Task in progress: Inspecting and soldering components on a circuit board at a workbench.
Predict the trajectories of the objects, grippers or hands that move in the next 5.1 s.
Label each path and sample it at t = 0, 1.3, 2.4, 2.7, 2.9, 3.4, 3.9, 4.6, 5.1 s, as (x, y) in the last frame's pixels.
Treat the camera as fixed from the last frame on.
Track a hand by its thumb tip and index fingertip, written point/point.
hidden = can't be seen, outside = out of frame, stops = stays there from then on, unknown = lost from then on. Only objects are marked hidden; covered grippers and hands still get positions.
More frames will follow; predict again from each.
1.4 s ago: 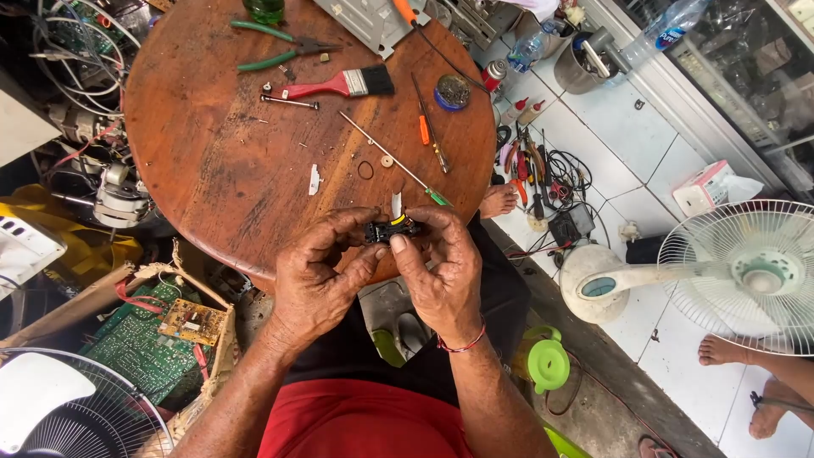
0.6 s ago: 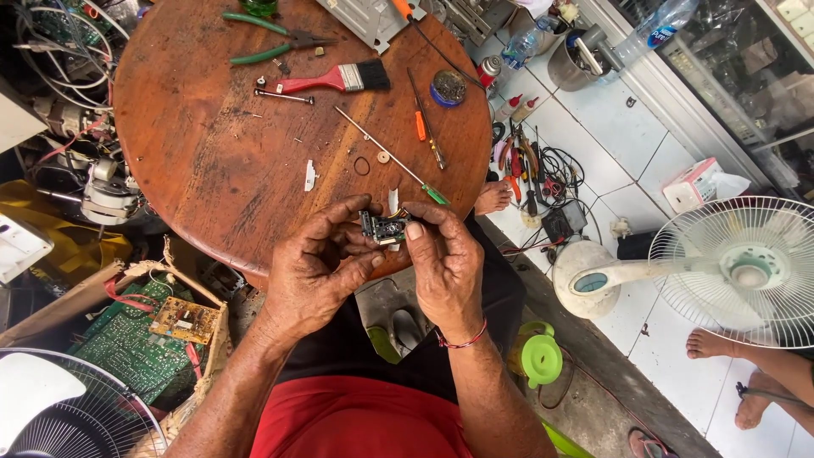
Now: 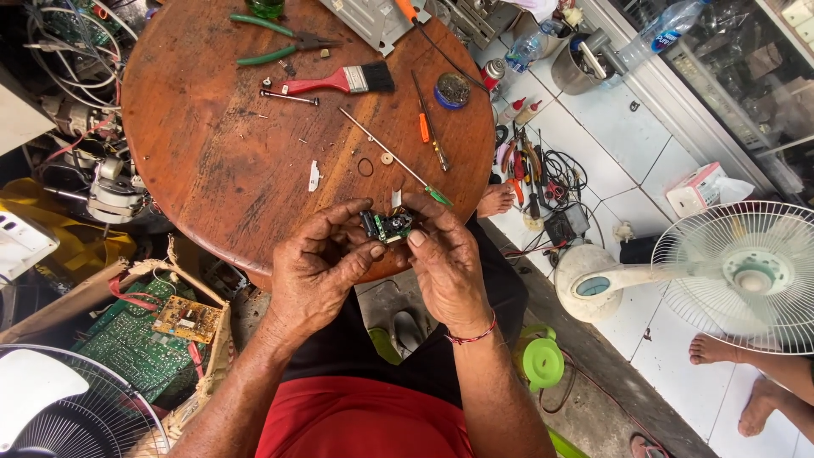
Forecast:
left hand: (375, 248)/(362, 206) (355, 229)/(363, 225) (354, 228)/(365, 231) (351, 229)/(363, 228) (351, 230)/(363, 227) (355, 231)/(366, 226) (352, 230)/(373, 226) (373, 259)/(359, 205) (382, 259)/(361, 200)
right hand: (411, 234)/(406, 196) (403, 227)/(393, 224) (405, 227)/(395, 224) (404, 228)/(394, 227) (403, 228)/(392, 226) (406, 227)/(394, 225) (407, 229)/(399, 220) (397, 242)/(399, 219) (395, 245)/(394, 221)

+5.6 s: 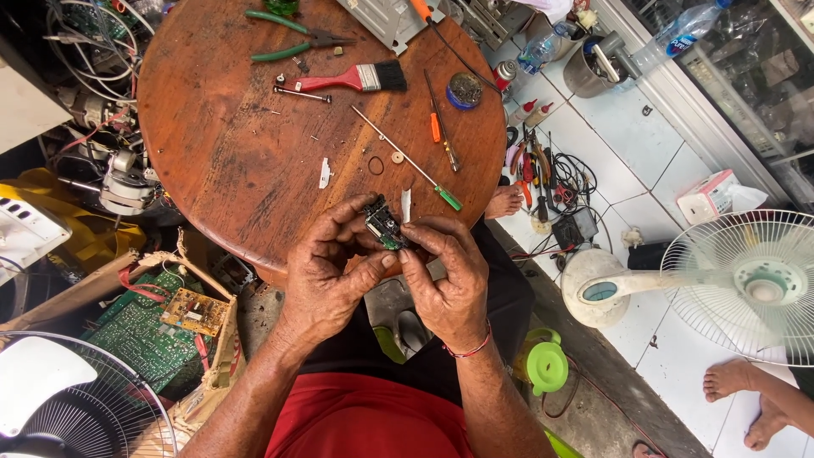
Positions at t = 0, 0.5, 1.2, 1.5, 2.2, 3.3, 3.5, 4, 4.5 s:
right hand: (407, 244)/(407, 221) (403, 245)/(407, 225) (402, 245)/(403, 225) (401, 246)/(396, 220) (400, 248)/(389, 230) (399, 250)/(399, 224) (397, 251)/(391, 226) (398, 250)/(384, 232) (398, 253)/(395, 224)

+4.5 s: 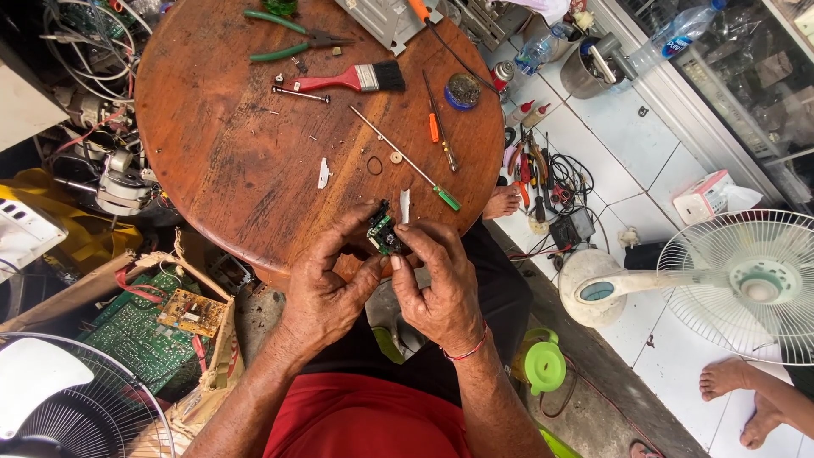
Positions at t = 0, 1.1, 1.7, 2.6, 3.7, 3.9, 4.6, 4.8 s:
small black optical pickup module: (383, 230) (394, 236) (514, 164) (529, 204) hidden hidden hidden hidden
right hand: (397, 253)/(394, 224) (408, 256)/(405, 228) (525, 169)/(520, 161) (527, 207)/(530, 204) (399, 173)/(396, 161) (403, 170)/(402, 163) (380, 148)/(380, 143) (381, 144)/(385, 141)

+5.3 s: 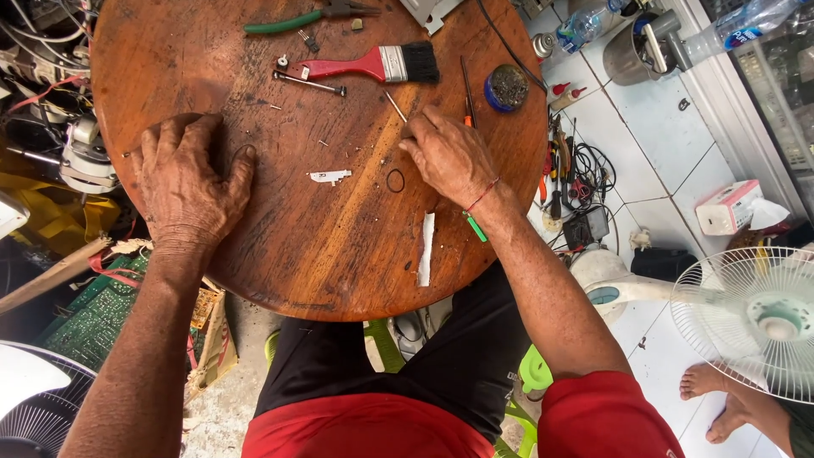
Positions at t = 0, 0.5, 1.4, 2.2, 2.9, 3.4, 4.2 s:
right hand: (403, 141)/(415, 134) (386, 164)/(387, 160) (385, 156)/(381, 152) (370, 150)/(371, 153) (392, 145)/(386, 140) (370, 162)/(366, 156) (429, 99)/(427, 90)

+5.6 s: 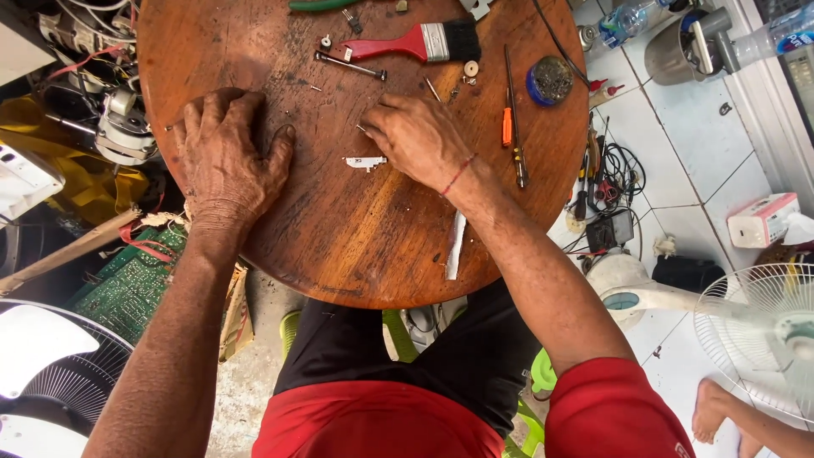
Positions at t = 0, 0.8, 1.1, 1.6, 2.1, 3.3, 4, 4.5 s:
left hand: (289, 134)/(262, 99) (286, 137)/(261, 95) (290, 132)/(261, 97) (209, 115)/(204, 96) (219, 108)/(228, 95) (248, 121)/(236, 99) (239, 111)/(234, 105) (243, 114)/(236, 99)
right hand: (370, 137)/(368, 120) (412, 214)/(413, 206) (415, 213)/(408, 201) (471, 80)/(463, 70) (316, 100)/(317, 95) (297, 120)/(299, 107) (484, 85)/(478, 75) (445, 189)/(444, 182)

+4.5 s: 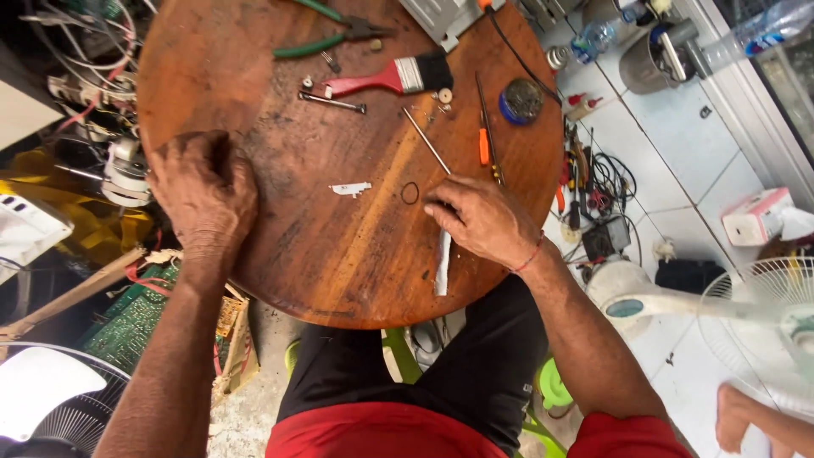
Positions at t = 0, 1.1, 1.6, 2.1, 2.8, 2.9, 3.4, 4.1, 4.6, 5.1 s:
yellow circuit board: (197, 311) (197, 311) (215, 314) (214, 308) (193, 303) (166, 302) (264, 301) (394, 297) (391, 300) (373, 275)
white ribbon cable strip: (443, 263) (443, 263) (443, 263) (443, 263) (443, 263) (430, 251) stops
left hand: (236, 154)/(230, 141) (237, 410)/(240, 397) (208, 329)/(204, 343) (198, 359)/(225, 338) (207, 321)/(200, 318) (183, 325)/(180, 330) (256, 342)/(257, 335) (383, 327)/(390, 325) (344, 317)/(352, 319) (353, 281)/(350, 270)
right hand: (428, 208)/(427, 202) (398, 279)/(394, 262) (421, 272)/(424, 256) (415, 268)/(421, 250) (415, 262)/(418, 245) (415, 261)/(419, 245) (438, 297)/(434, 278) (437, 343)/(424, 312) (430, 363)/(422, 331) outside

